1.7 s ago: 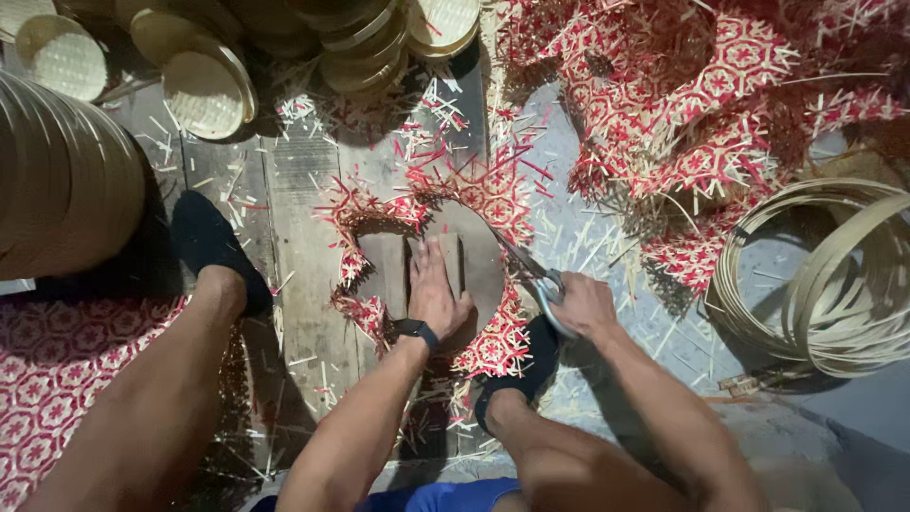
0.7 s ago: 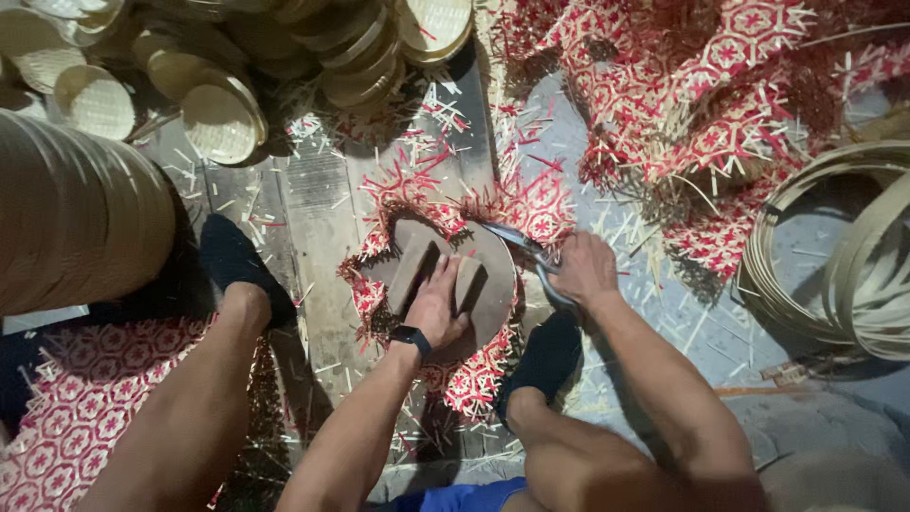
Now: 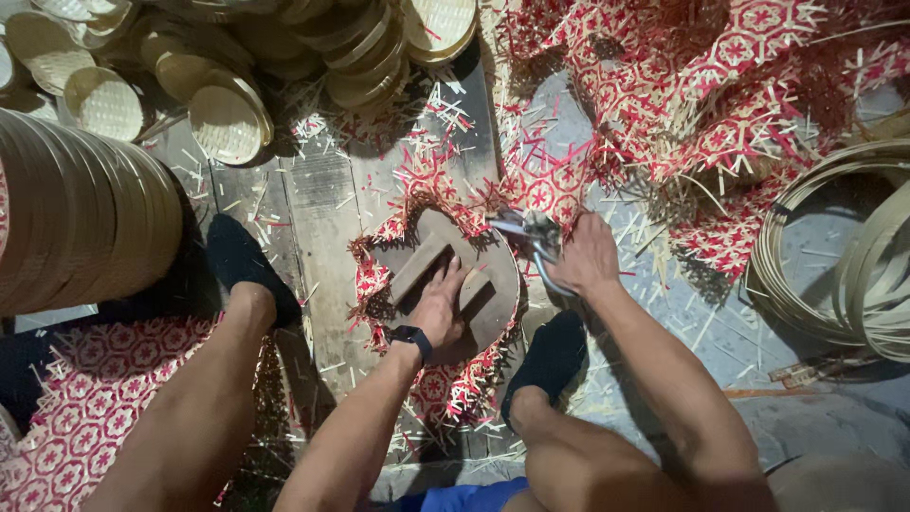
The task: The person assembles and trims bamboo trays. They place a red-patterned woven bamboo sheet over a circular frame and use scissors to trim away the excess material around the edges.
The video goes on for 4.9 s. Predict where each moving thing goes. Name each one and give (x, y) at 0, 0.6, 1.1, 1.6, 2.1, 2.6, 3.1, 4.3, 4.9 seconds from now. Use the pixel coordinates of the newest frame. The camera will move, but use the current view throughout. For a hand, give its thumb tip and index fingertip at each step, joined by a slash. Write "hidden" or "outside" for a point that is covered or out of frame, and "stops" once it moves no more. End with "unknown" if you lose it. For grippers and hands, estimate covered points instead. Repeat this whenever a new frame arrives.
metal scissors: (537, 245) (549, 253) (551, 262) (535, 255) (532, 247) (515, 252) (533, 248) (574, 269) (502, 241)
red woven bamboo offcut: hidden hidden hidden (538, 196) (519, 159) (501, 172) stops
red woven bamboo offcut strip: hidden hidden hidden hidden hidden hidden hidden (515, 256) (534, 248)
left hand: (456, 324)/(468, 268) (451, 335)/(469, 276) (440, 331)/(471, 291) (462, 344)/(469, 313) (460, 297)/(421, 289) (474, 269)/(401, 280) (488, 281)/(409, 272) (482, 316)/(439, 265) (460, 333)/(463, 276)
right hand: (542, 254)/(574, 227) (548, 258)/(561, 246) (556, 256)/(568, 241) (537, 261)/(547, 245) (538, 256)/(546, 254) (532, 265)/(552, 239) (546, 255)/(559, 238) (563, 267)/(586, 239) (549, 257)/(552, 242)

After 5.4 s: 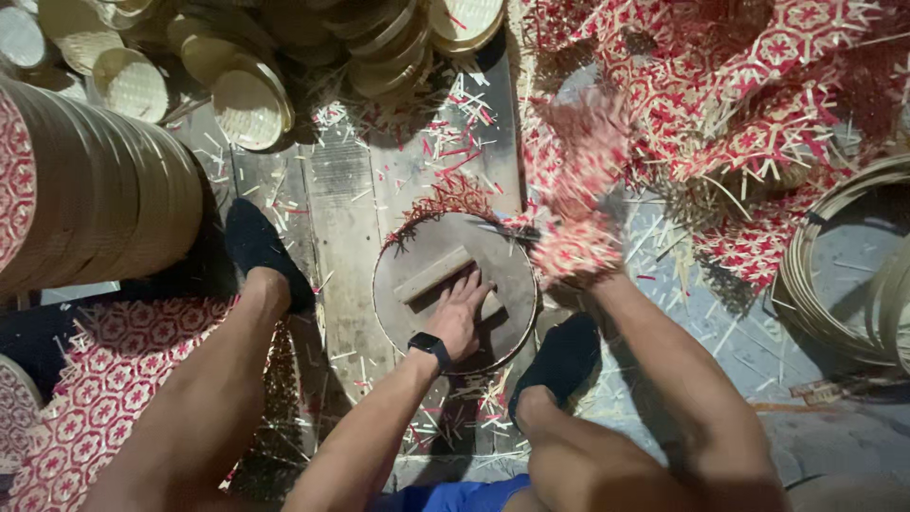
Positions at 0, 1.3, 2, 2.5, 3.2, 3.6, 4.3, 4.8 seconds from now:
metal scissors: hidden (522, 237) (623, 274) (699, 302) (654, 258) (662, 314) (630, 231) (623, 242)
red woven bamboo offcut: (583, 149) (602, 139) hidden hidden hidden hidden hidden hidden
red woven bamboo offcut strip: (572, 245) (605, 212) (625, 199) (588, 259) (606, 177) (596, 193) hidden hidden
left hand: (470, 337)/(488, 281) (447, 337)/(472, 325) (444, 338)/(467, 333) (450, 338)/(472, 336) (468, 358)/(482, 341) (475, 271)/(472, 244) (489, 231)/(485, 206) (508, 229)/(499, 222)
right hand: (544, 243)/(561, 228) (544, 248)/(560, 241) (573, 247)/(590, 250) (689, 306)/(712, 304) (663, 259)/(662, 270) (665, 337)/(663, 325) (635, 254)/(649, 243) (526, 289)/(533, 290)

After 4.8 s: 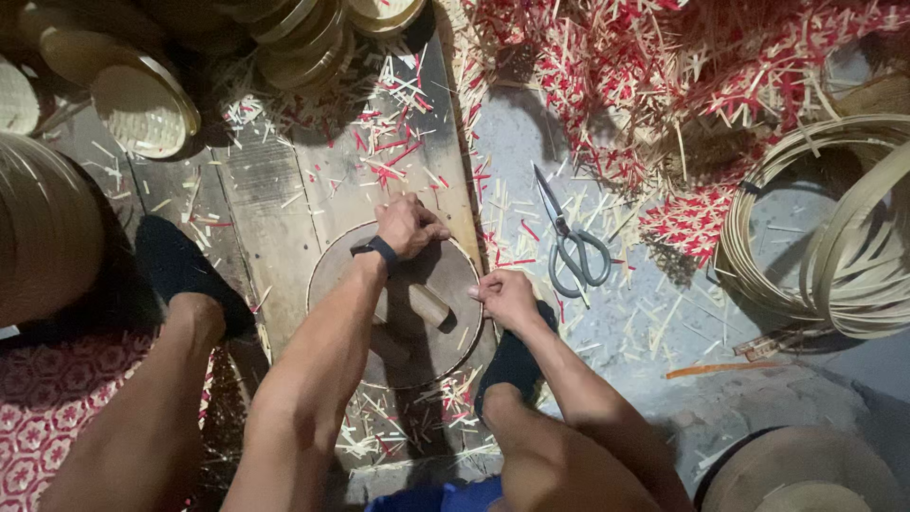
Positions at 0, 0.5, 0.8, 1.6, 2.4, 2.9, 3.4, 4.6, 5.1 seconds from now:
round wooden mold with two handles: (395, 304) (390, 303) (388, 304) (392, 260) (387, 266) (358, 255) (406, 274) (395, 273) (395, 273)
round red-patterned bamboo tray: (395, 306) (390, 304) (389, 305) (393, 261) (387, 268) (335, 230) (329, 243) (394, 256) (392, 242)
left hand: (446, 233)/(437, 225) (331, 249)/(323, 249) (324, 261)/(314, 256) (328, 290)/(328, 305) (372, 308)/(371, 316) (320, 280)/(290, 250) (299, 248)/(287, 209) (377, 204)/(364, 188) (486, 300)/(463, 266)
right hand: (472, 291)/(480, 290) (472, 302)/(488, 298) (469, 303)/(480, 303) (481, 262)/(485, 255) (468, 273)/(484, 250) (396, 269)/(405, 239) (453, 274)/(432, 240) (515, 300)/(515, 290) (515, 282)/(516, 278)

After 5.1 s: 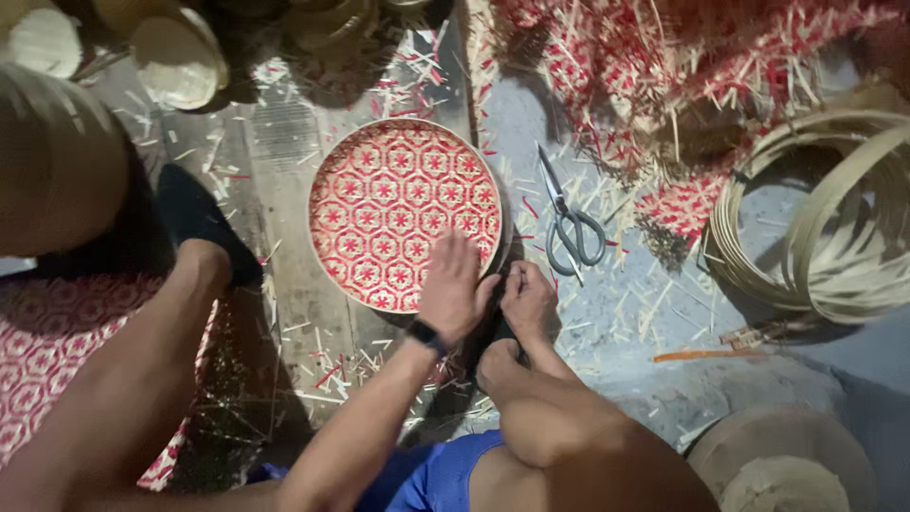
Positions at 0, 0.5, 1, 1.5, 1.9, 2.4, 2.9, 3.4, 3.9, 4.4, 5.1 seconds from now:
round red-patterned bamboo tray: (405, 215) (257, 64) outside outside outside stops
square red-patterned woven sheet: (64, 348) (64, 348) (64, 348) (64, 348) (64, 348) (53, 369) (171, 132) (426, 218) (424, 220) (401, 218) (398, 211)
left hand: (487, 282)/(468, 247) (220, 211)/(241, 185) outside outside (126, 306)/(45, 262) (60, 402)/(63, 393) outside (321, 217)/(319, 213) (342, 239)/(333, 230) (319, 236)/(274, 211) (414, 298)/(437, 244)
right hand: (513, 271)/(514, 267) (523, 264)/(525, 261) (531, 261)/(533, 257) (531, 260)/(536, 258) (532, 256)/(537, 252) (536, 247)/(542, 248) (521, 248)/(527, 235) (529, 226)/(537, 211) (505, 224)/(515, 208) (482, 221)/(493, 204) (669, 221)/(697, 216)

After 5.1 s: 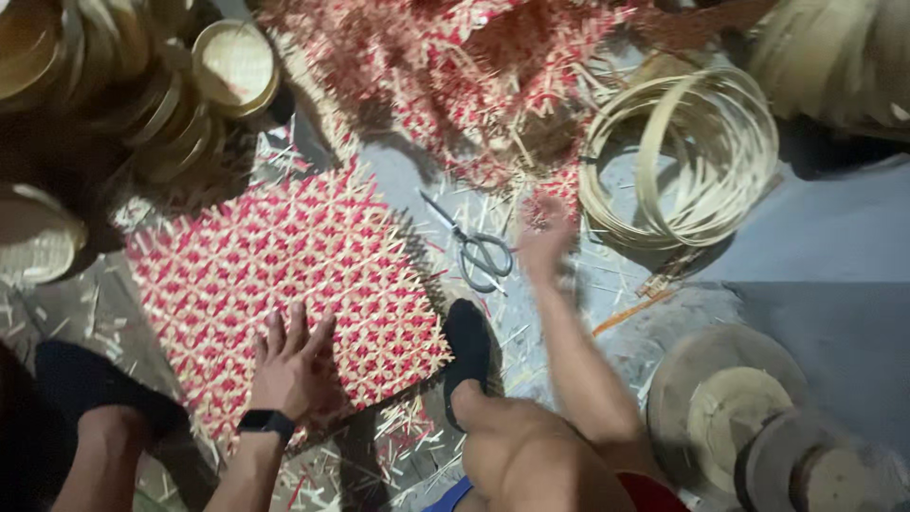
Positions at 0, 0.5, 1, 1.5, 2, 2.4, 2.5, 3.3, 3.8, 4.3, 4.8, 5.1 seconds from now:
square red-patterned woven sheet: (284, 299) (284, 299) (284, 299) (284, 299) (284, 299) (284, 299) (284, 299) (284, 299) (284, 299) (284, 299) (284, 299) (263, 298)
thin bamboo hoop: (704, 156) (732, 166) (461, 97) (255, 273) (99, 251) (153, 272) (210, 287) (270, 306) (283, 307) (303, 302) (293, 307) (273, 314)
left hand: (331, 373)/(331, 313) (331, 390)/(327, 312) (322, 252)/(361, 227) (33, 322)/(78, 342) outside outside/(16, 356) (31, 335)/(72, 333) (191, 351)/(179, 344) (208, 349)/(199, 346) (227, 339)/(216, 336) (216, 345)/(207, 342) (197, 332)/(179, 326)
right hand: (523, 209)/(540, 196) (689, 200)/(685, 197) (552, 234)/(538, 230) (358, 110)/(356, 164) (348, 203)/(328, 274) (363, 236)/(330, 280) (359, 228)/(355, 208) (350, 257)/(353, 247) (354, 260)/(359, 253) (380, 256)/(384, 246) (373, 257)/(375, 248) (334, 270)/(334, 251)

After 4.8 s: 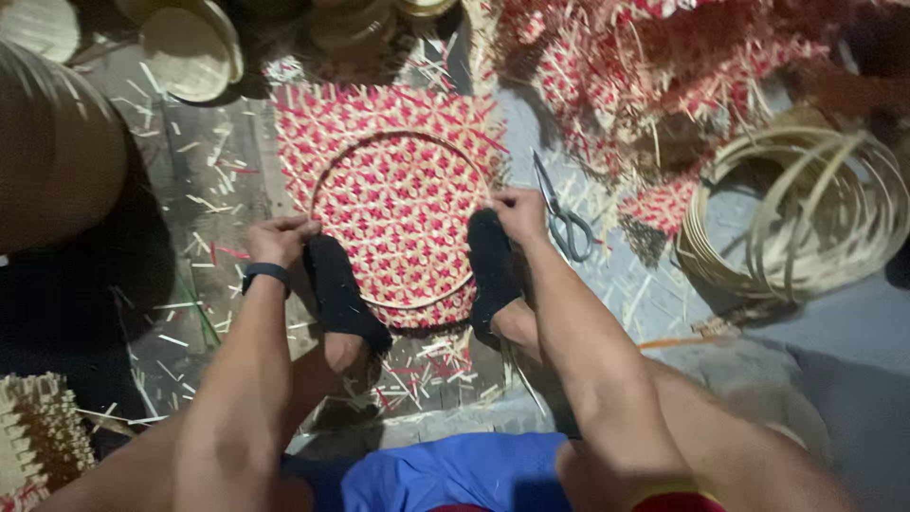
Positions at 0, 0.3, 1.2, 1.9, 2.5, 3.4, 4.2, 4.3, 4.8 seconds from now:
square red-patterned woven sheet: (392, 202) (386, 199) (400, 179) (395, 208) (401, 225) (433, 220) (439, 221) stops
thin bamboo hoop: (401, 219) (391, 219) (404, 199) (404, 219) (409, 237) (432, 229) hidden hidden hidden
left hand: (317, 226)/(308, 221) (311, 206)/(296, 195) (397, 117)/(391, 121) (405, 120)/(391, 138) (399, 140)/(390, 133) (357, 160)/(357, 176) (346, 173)/(356, 206) (347, 175)/(358, 210) (353, 177)/(359, 202)
right hand: (485, 203)/(490, 196) (457, 199)/(463, 182) (415, 132)/(412, 108) (451, 139)/(467, 150) (403, 121)/(401, 115) (359, 147)/(356, 129) (355, 169)/(385, 181) (356, 167)/(384, 174) (358, 167)/(387, 171)

